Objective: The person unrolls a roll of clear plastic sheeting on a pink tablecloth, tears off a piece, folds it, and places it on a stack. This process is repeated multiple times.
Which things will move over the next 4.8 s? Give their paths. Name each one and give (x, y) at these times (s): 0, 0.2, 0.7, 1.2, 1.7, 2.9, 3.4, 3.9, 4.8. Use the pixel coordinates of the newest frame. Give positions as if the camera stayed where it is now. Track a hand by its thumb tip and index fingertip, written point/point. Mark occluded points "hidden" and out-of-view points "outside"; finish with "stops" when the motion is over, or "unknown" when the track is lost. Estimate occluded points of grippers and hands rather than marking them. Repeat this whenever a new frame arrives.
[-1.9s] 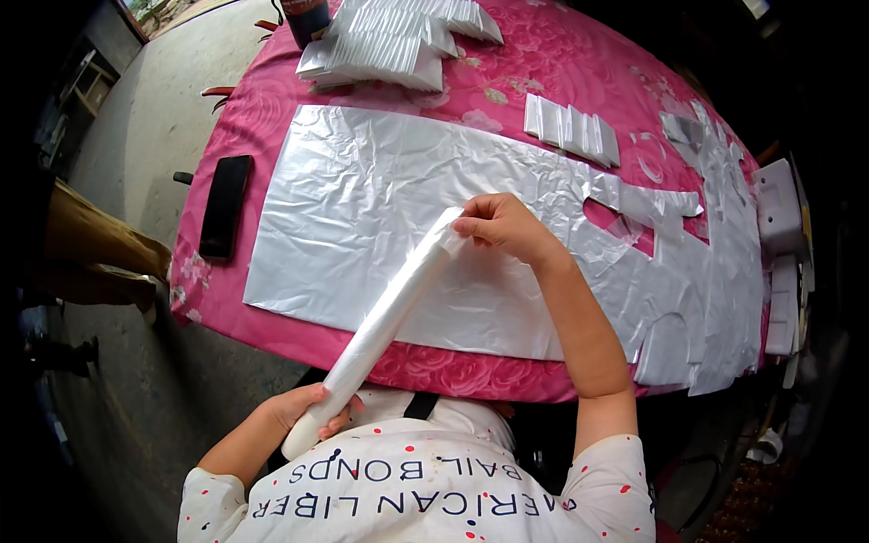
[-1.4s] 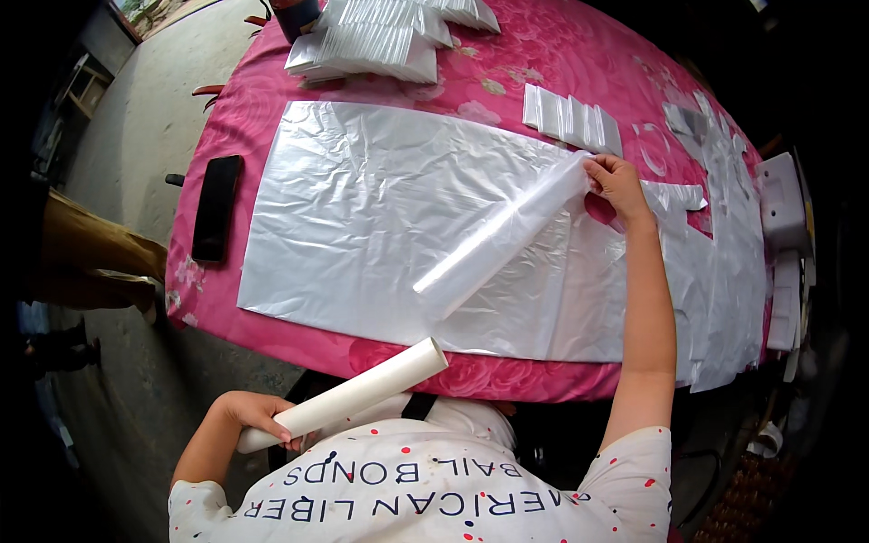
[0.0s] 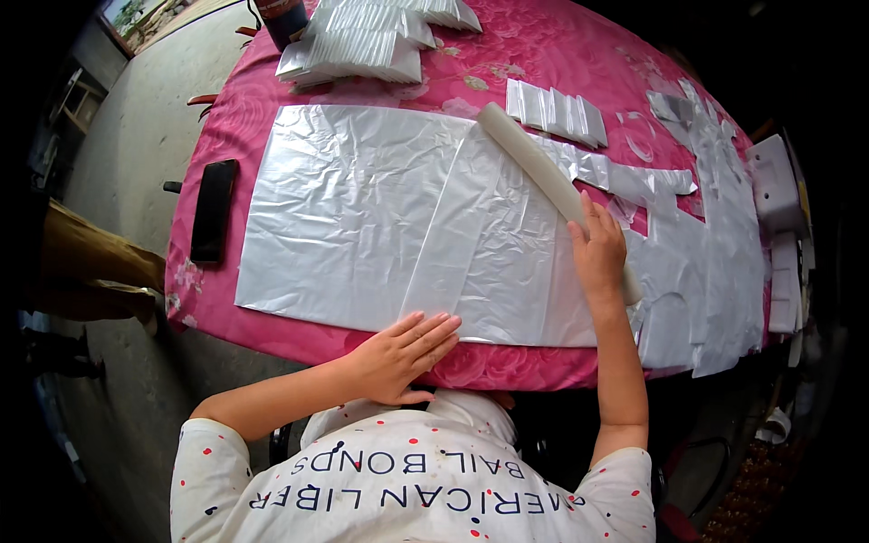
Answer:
white plastic tube: (568, 197) (543, 218) (472, 172) stops
clear plastic bag: (445, 244) (448, 251) (439, 260) (439, 293) (449, 279) (434, 281) (433, 245) (435, 242) (361, 343)
left hand: (435, 397)/(452, 334) (426, 386)/(448, 327) (430, 392)/(454, 346) (412, 396)/(431, 357) (408, 303)/(410, 235) (404, 323)/(434, 291) (413, 259)/(390, 213) (459, 281)/(437, 212) (338, 382)/(350, 381)
right hand: (572, 226)/(583, 193) (558, 251)/(568, 211) (496, 193)/(488, 157) (455, 313)/(435, 290) (461, 278)/(454, 269) (457, 304)/(442, 296) (453, 253)/(458, 267) (451, 248)/(461, 267) (349, 381)/(353, 306)

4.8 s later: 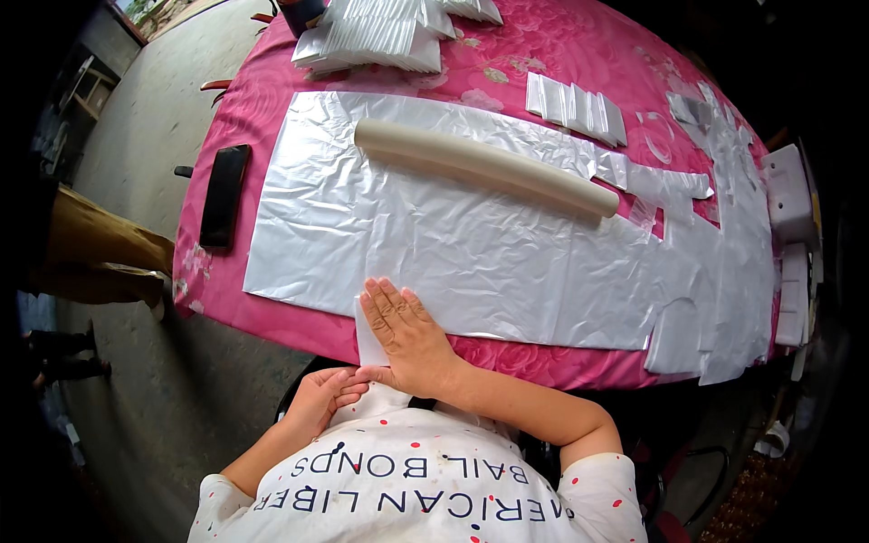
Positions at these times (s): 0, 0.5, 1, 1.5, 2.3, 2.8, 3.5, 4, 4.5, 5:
white plastic tube: (489, 162) (489, 162) (489, 162) (491, 217) (555, 258) (559, 259) (566, 264) (576, 265) (567, 266) (560, 272)
clear plastic bag: (372, 333) (410, 334) (620, 127) (629, 124) stops
clear plastic bag: hidden hidden hidden hidden hidden (752, 272) (736, 289) (734, 297) (486, 251) (486, 248)
left hand: (346, 370)/(358, 370) (385, 355)/(389, 329) (407, 349)/(412, 321) (481, 301)/(483, 234) (556, 335)/(570, 275) (558, 340)/(572, 280) (560, 342)/(574, 286) (576, 347)/(591, 276) (360, 223)/(363, 219) (449, 248)/(476, 208)
right hand: (358, 370)/(365, 294) (431, 327)/(429, 320) (639, 121)/(657, 122) (533, 314)/(549, 270) (646, 213)/(671, 190) (739, 252)/(742, 248) (698, 307)/(701, 299) (688, 302)/(695, 305) (533, 374)/(574, 346) (525, 380)/(549, 375)

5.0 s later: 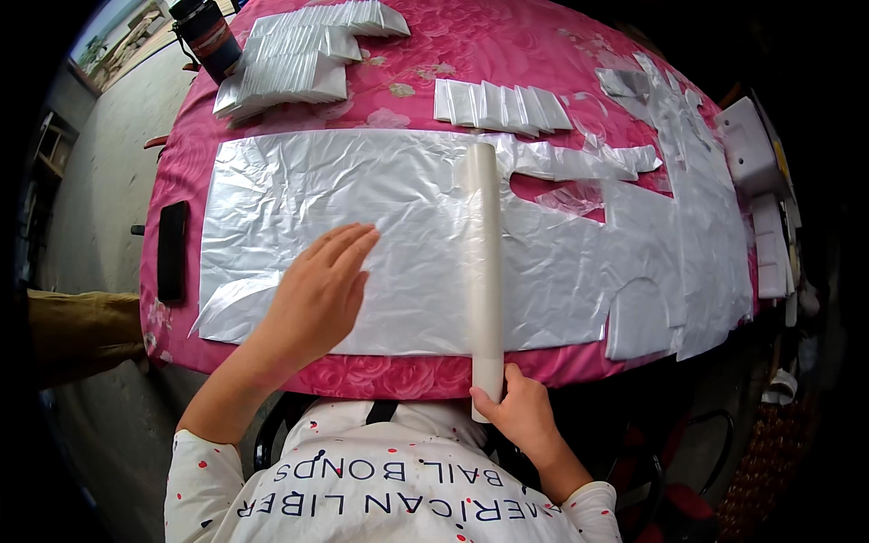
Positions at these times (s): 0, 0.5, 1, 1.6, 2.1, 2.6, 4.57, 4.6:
white plastic tube: (485, 278) (482, 281) (480, 282) (480, 282) (480, 282) (480, 282) (229, 271) (229, 273)
clear plastic bag: (394, 271) (428, 253) (443, 245) (439, 240) (374, 245) (364, 227) (227, 239) (225, 240)
left hand: (359, 277)/(376, 234) (462, 299)/(461, 250) (459, 301)/(458, 251) (459, 301)/(458, 250) (398, 324)/(394, 275) (385, 293)/(349, 238) (272, 396)/(243, 351) (272, 402)/(251, 353)
right hand: (471, 391)/(500, 381) (482, 276)/(495, 295) (623, 145)/(616, 131) (613, 106)/(606, 83) (327, 296)/(329, 213) (488, 206)/(437, 101) (212, 265)/(228, 205) (214, 260)/(245, 197)

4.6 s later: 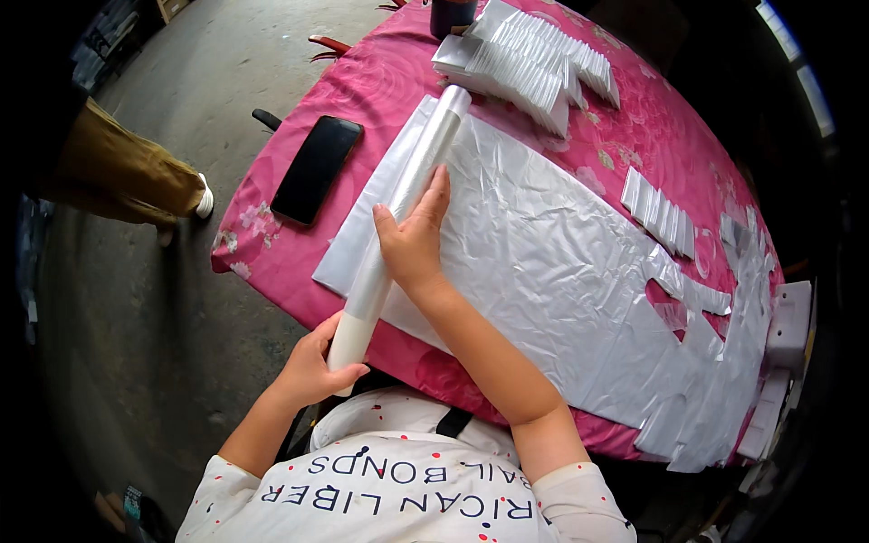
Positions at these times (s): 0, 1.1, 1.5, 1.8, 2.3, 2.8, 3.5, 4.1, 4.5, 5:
white plastic tube: (390, 228) (434, 346) (433, 348) (407, 367) (467, 369) (526, 322) (581, 238) (591, 229) stops
clear plastic bag: (405, 194) (469, 313) (473, 316) (533, 282) (540, 288) (548, 287) (525, 300) (525, 313) (528, 327) (545, 280)
left hand: (366, 375)/(360, 315) (384, 410)/(394, 412) (382, 410)/(394, 412) (352, 418)/(363, 419) (411, 374)/(425, 340) (477, 416)/(515, 365) (480, 422)/(514, 376) (471, 402)/(481, 392) (471, 417)/(529, 313) (513, 346)/(541, 293)
right hand: (378, 205)/(450, 168) (575, 222)/(566, 227) (541, 261)/(537, 267) (620, 226)/(617, 232) (607, 225)/(604, 229) (597, 217)/(594, 210) (583, 258)/(591, 226) (534, 363)/(525, 333) (529, 351)/(524, 332) (543, 297)/(546, 322)

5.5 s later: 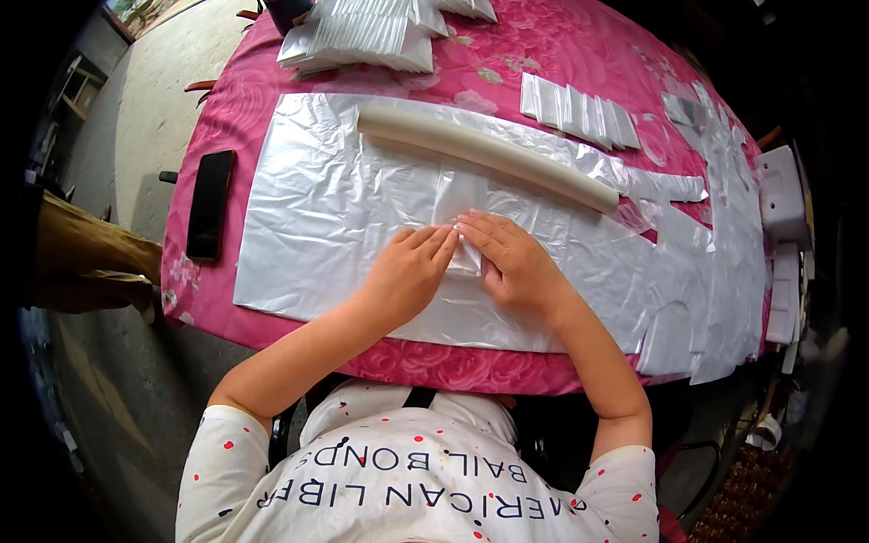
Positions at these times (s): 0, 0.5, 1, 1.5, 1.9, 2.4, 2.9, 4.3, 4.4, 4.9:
white plastic tube: (492, 152) (492, 152) (492, 152) (492, 152) (492, 152) (492, 152) (492, 152) (530, 280) (531, 279) (542, 277)
clear plastic bag: (460, 228) (456, 262) (453, 231) (453, 235) (443, 246) (354, 375) (608, 143) (644, 136) stops
clear plastic bag: hidden hidden hidden hidden hidden hidden hidden (730, 302) (724, 307) (590, 304)
left hand: (437, 270)/(454, 230) (430, 311)/(443, 264) (431, 242)/(416, 190) (484, 287)/(451, 202) (399, 339)/(392, 291) (347, 380)/(354, 379) (390, 353)/(391, 317) (540, 335)/(550, 267) (540, 336)/(551, 268) (551, 322)/(549, 301)
right hand: (487, 258)/(466, 227) (478, 288)/(466, 276) (468, 232)/(482, 257) (479, 234)/(497, 220) (433, 272)/(457, 205) (346, 399)/(333, 336) (620, 139)/(614, 137) (689, 314)/(693, 307) (688, 314)/(691, 309) (531, 358)/(546, 342)

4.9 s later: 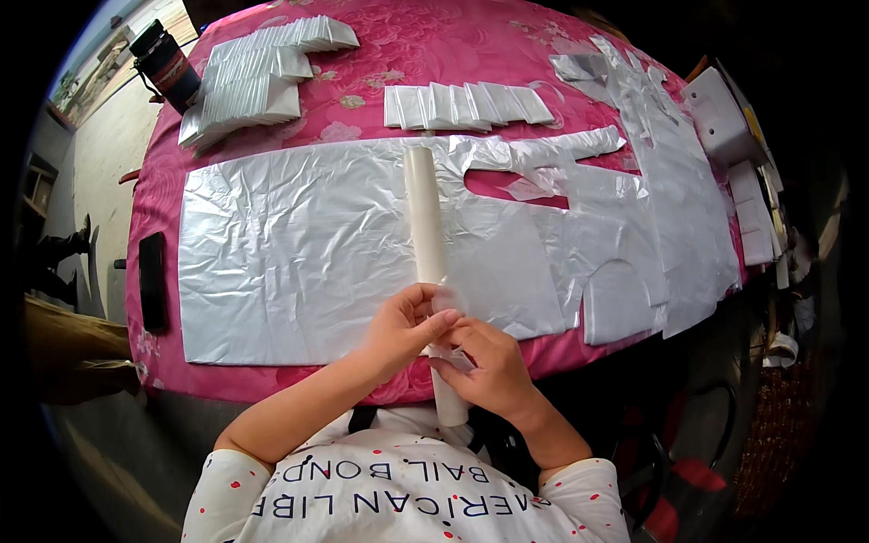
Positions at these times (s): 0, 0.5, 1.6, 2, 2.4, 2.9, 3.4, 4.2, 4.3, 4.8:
white plastic tube: (432, 278) (425, 276) (439, 284) (438, 283) (436, 285) (435, 282) (435, 282) (442, 283) (443, 286) (285, 279)
clear plastic bag: (489, 292) (368, 293) (356, 263) (359, 264) (381, 260) (397, 251) (375, 207) (351, 249) (357, 249) (264, 260)
left hand: (450, 320)/(450, 299) (324, 317)/(319, 306) (232, 282)/(227, 259) (391, 309)/(396, 262) (423, 315)/(415, 266) (424, 318)/(418, 267) (395, 306)/(358, 231) (370, 213)/(380, 193) (385, 187)/(405, 191) (190, 276)/(201, 258)
right hand: (438, 360)/(446, 341) (393, 392)/(428, 356) (433, 403)/(456, 390) (435, 401)/(456, 392) (431, 319)/(463, 321) (591, 129)/(578, 118) (381, 171)/(379, 117) (450, 344)/(450, 295) (451, 348)/(447, 298) (273, 450)/(238, 419)

